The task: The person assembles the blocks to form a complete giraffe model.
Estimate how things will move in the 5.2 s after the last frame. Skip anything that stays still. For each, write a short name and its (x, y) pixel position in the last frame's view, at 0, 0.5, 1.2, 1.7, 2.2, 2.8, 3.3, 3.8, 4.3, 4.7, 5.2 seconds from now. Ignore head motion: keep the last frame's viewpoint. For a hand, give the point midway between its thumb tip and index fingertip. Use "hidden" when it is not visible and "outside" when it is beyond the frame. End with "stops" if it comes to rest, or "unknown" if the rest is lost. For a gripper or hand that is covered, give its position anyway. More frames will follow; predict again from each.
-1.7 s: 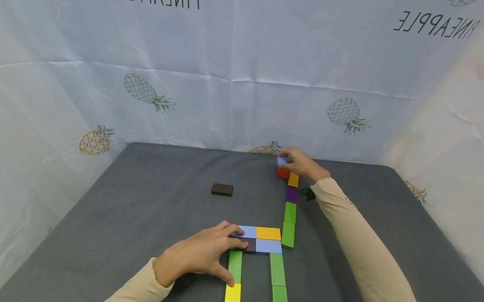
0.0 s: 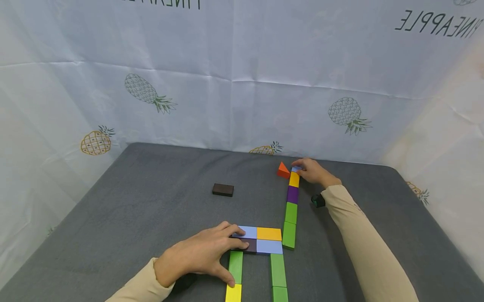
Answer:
red triangular block: (283, 170) (283, 170) (280, 170) (279, 170) (284, 168) (295, 167) (305, 170) (309, 176) stops
right hand: (295, 169) (293, 166) (277, 171) (277, 170) (282, 168) (295, 167) (306, 169) (309, 174) (310, 176) (312, 175) (313, 171)

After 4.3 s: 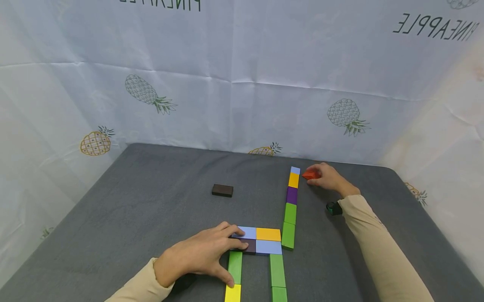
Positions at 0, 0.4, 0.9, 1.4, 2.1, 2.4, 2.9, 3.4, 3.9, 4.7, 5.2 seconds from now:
right hand: (310, 177) (311, 175) (312, 172) (310, 173) (308, 172) (308, 172) (309, 170) (310, 176) (304, 189) (289, 210) (277, 231)

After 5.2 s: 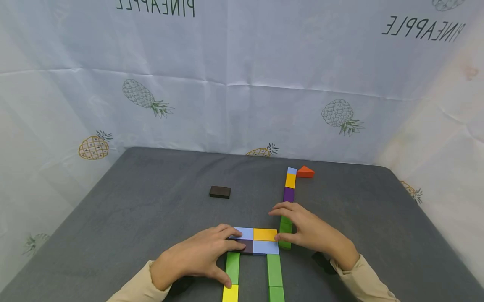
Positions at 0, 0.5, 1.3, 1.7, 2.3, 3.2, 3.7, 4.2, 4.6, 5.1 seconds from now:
dark brown rectangular block: (220, 192) (220, 192) (220, 192) (221, 192) (222, 197) (220, 218) (219, 229) stops
left hand: (240, 269) (237, 251) (224, 208) (224, 196) (224, 199) (222, 222) (221, 235) (222, 238) stops
right hand: (273, 230) (265, 247) (263, 260) stops

